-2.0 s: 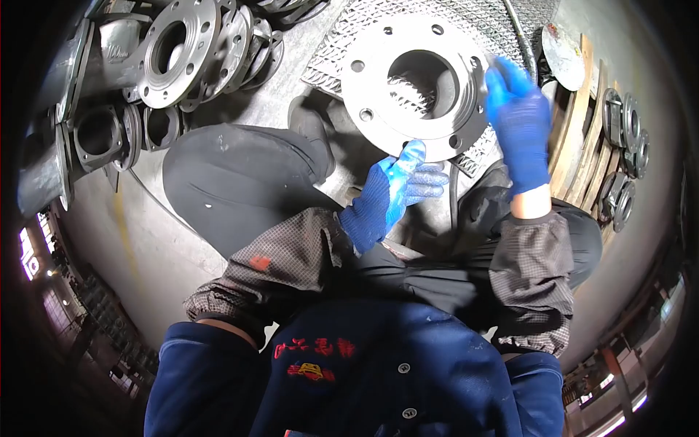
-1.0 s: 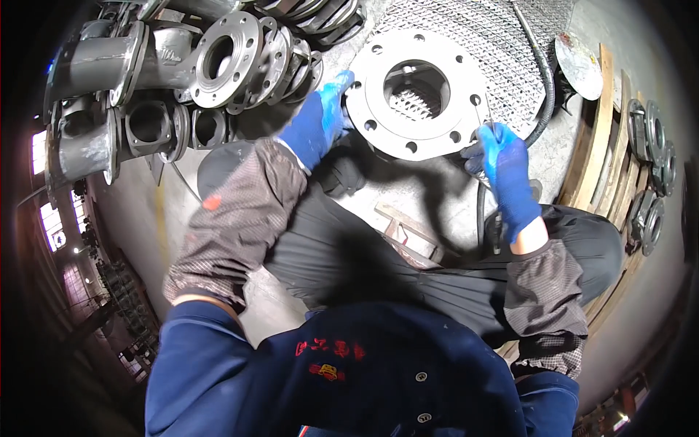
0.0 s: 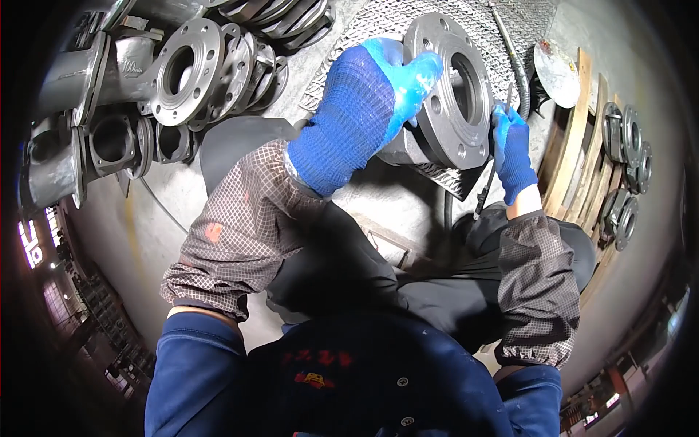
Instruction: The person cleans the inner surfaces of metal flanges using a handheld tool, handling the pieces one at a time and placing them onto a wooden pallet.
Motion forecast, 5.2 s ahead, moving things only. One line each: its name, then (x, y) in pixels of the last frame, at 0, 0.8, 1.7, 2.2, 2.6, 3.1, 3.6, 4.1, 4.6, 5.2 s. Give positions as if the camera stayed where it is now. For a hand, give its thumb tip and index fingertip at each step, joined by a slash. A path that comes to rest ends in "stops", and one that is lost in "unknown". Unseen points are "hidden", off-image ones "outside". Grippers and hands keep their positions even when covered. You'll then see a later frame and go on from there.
grey double-flanged metal casting: (435, 96) (424, 87) (439, 62) (451, 45) (463, 54) (480, 47) (480, 47) (480, 47) (467, 50) (419, 87)
pencil grinder with black hose: (505, 38) (505, 38) (505, 38) (505, 38) (505, 43) (507, 53) (467, 47) (566, 62) (522, 59) (472, 81)
long thin metal scraper: (497, 153) (488, 161) (494, 142) (554, 129) (523, 94) (564, 142) (499, 119) hidden hidden (463, 141)
left hand: (438, 63)/(414, 87) (420, 49)/(406, 59) outside outside (409, 10)/(401, 16) outside/(491, 45) (498, 44)/(505, 80) outside/(390, 1) (430, 25)/(408, 38) (417, 48)/(374, 43)
right hand: (497, 105)/(488, 102) (489, 110)/(477, 114) (501, 95)/(494, 98) (525, 84)/(532, 85) (511, 88)/(521, 84) (534, 116)/(528, 100) (463, 112)/(474, 106) (555, 71)/(543, 77) (510, 65)/(511, 74) (459, 87)/(458, 100)

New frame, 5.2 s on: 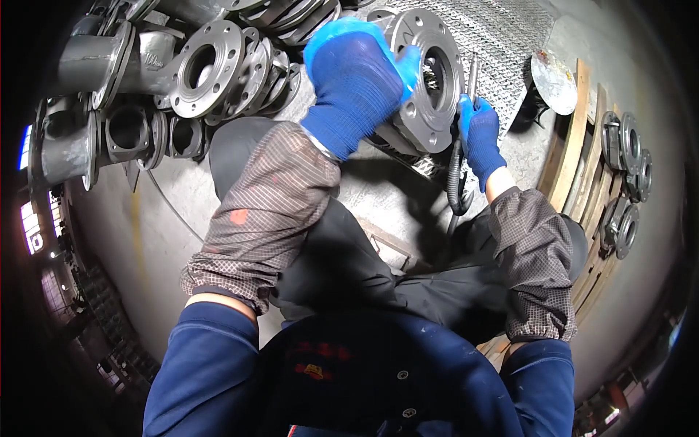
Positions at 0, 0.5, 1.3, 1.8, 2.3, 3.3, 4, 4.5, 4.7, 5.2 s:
grey double-flanged metal casting: (415, 83) (451, 81) (476, 73) (457, 62) (451, 59) (456, 66) (435, 57) (432, 61) (435, 59) (428, 61)
pencil grinder with black hose: (472, 90) (482, 94) (490, 92) (479, 84) (472, 74) (485, 90) (443, 101) stops
long thin metal scraper: (463, 147) hidden hidden hidden hidden (508, 92) (471, 124) stops
left hand: (417, 55)/(380, 50) (474, 21)/(444, 30) (492, 20)/(472, 14) (482, 12)/(463, 4) (476, 8)/(457, 1) (478, 18)/(463, 4) (455, 42)/(437, 6) (457, 42)/(436, 8) (456, 40)/(438, 5) (454, 38)/(435, 6)
right hand: (460, 95)/(459, 108) (472, 103)/(467, 105) (502, 108)/(492, 94) (493, 98)/(482, 84) (491, 88)/(480, 78) (498, 94)/(478, 110) (451, 105)/(432, 120) (447, 117)/(439, 123) (447, 109)/(438, 124) (445, 110)/(433, 123)

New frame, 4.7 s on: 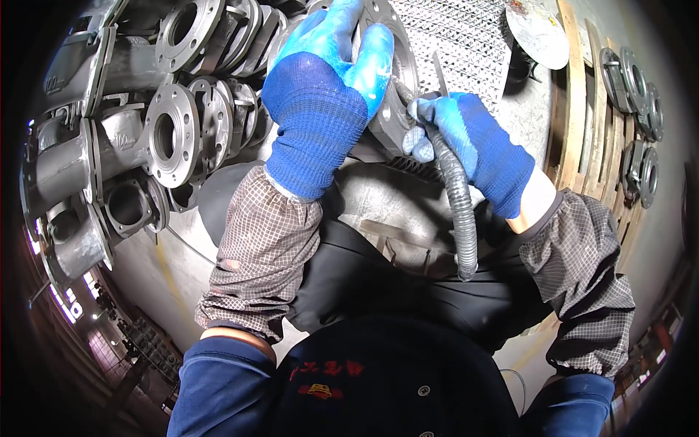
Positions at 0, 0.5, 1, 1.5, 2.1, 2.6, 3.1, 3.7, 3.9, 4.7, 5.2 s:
grey double-flanged metal casting: (368, 81) (364, 82) (365, 83) (367, 86) (368, 88) (370, 89) (380, 84) (361, 72) (361, 72) (369, 74) (383, 108)
pencil grinder with black hose: (412, 105) (410, 104) (416, 101) (431, 100) (435, 96) (442, 92) (449, 99) (512, 39) (490, 73) (483, 14) (482, 16)
long thin metal scraper: (448, 115) (446, 120) (454, 119) (474, 124) (478, 118) (484, 109) (491, 112) (554, 159) (538, 192) (467, 173) (442, 167)
left hand: (396, 35)/outside (394, 32)/outside (397, 32)/outside (396, 28)/outside (402, 27)/outside outside (448, 12)/outside (508, 75)/(496, 70) (541, 99)/(547, 131) (307, 1)/outside (383, 71)/(379, 38)
right hand: (418, 112)/(414, 128) (414, 116)/(407, 131) (422, 125)/(416, 121) (447, 119)/(436, 116) (452, 111)/(441, 104) (460, 108)/(450, 91) (472, 108)/(462, 97) (550, 115)/(510, 104) (534, 153)/(492, 169) (481, 18)/(484, 16) (438, 101)/(430, 97)

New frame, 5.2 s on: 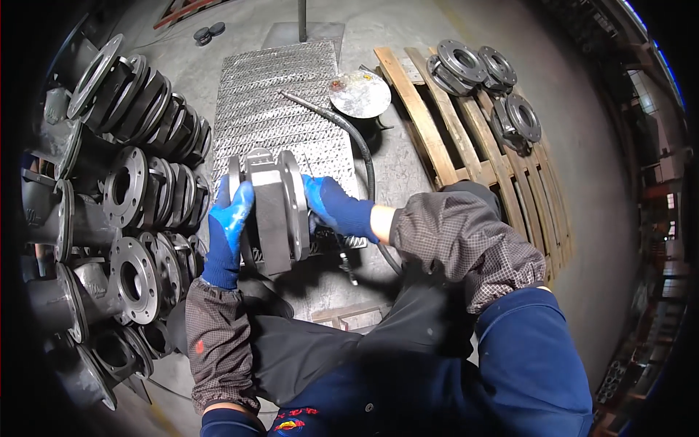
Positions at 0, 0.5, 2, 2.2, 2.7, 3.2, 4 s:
grey double-flanged metal casting: (268, 213) (288, 231) (482, 122) (480, 117) (489, 117) (487, 116) (484, 114)
long thin metal scraper: (333, 235) (322, 201) hidden hidden (491, 172) (504, 165) (491, 177)
left hand: (252, 188)/(246, 167) (334, 263)/(316, 212) (453, 109)/(449, 112) (456, 108)/(444, 109) (478, 120)/(465, 101) (488, 148)/(493, 124) (484, 148)/(493, 123)
right hand: (305, 191)/(301, 191) (317, 202)/(325, 202) (507, 126)/(509, 121) (501, 138)/(506, 133) (503, 142)/(499, 137) (525, 140)/(518, 135) (508, 150)/(503, 147)

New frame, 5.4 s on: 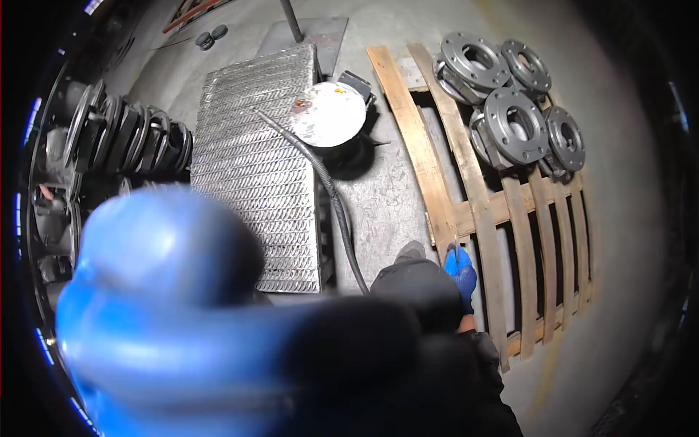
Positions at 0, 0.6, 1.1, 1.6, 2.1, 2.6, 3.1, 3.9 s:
grey double-flanged metal casting: (87, 126) (87, 126) (87, 126) (87, 126) (87, 126) (105, 123) (239, 222) (261, 243)
long thin metal scraper: (457, 262) (425, 235) (371, 191) (273, 181) (250, 212) (254, 229) (293, 213) (359, 223)
left hand: (287, 284)/(334, 246) (166, 418)/(169, 432) (356, 349)/(346, 349) (337, 314)/(331, 312) (108, 125)/(95, 121) (123, 121)/(104, 98) (276, 243)/(256, 200) (201, 240)/(200, 229)
right hand: (448, 254)/(452, 243) (519, 231)/(528, 211) (381, 124)/(379, 110) (240, 149)/(242, 147) (224, 185)/(227, 190) (228, 189)/(236, 197) (255, 171)/(254, 169) (323, 187)/(321, 190)

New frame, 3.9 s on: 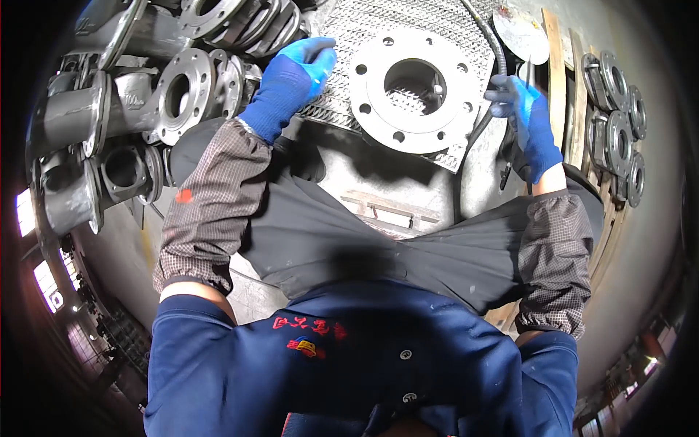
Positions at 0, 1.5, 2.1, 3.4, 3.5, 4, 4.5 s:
grey double-flanged metal casting: (414, 92) (418, 92) (349, 82) (363, 75) (365, 73) (358, 57) (358, 57)
pencil grinder with black hose: (476, 15) (476, 15) (476, 15) (447, 80) (448, 78) (345, 46) (322, 31)
long thin metal scraper: (521, 126) (455, 161) (425, 128) (471, 133) (473, 134) (405, 102) (370, 92)
left hand: (331, 57)/(330, 46) (410, 38)/(408, 9) (331, 30)/(320, 13) (350, 26)/(365, 10) (349, 30)/(364, 16) (343, 9)/(364, 34) (353, 32)/(354, 40)
right hand: (510, 78)/(493, 79) (460, 100)/(451, 90) (413, 83)/(407, 92) (468, 90)/(447, 95) (465, 91)/(444, 92) (363, 113)/(359, 90) (340, 95)/(367, 88)

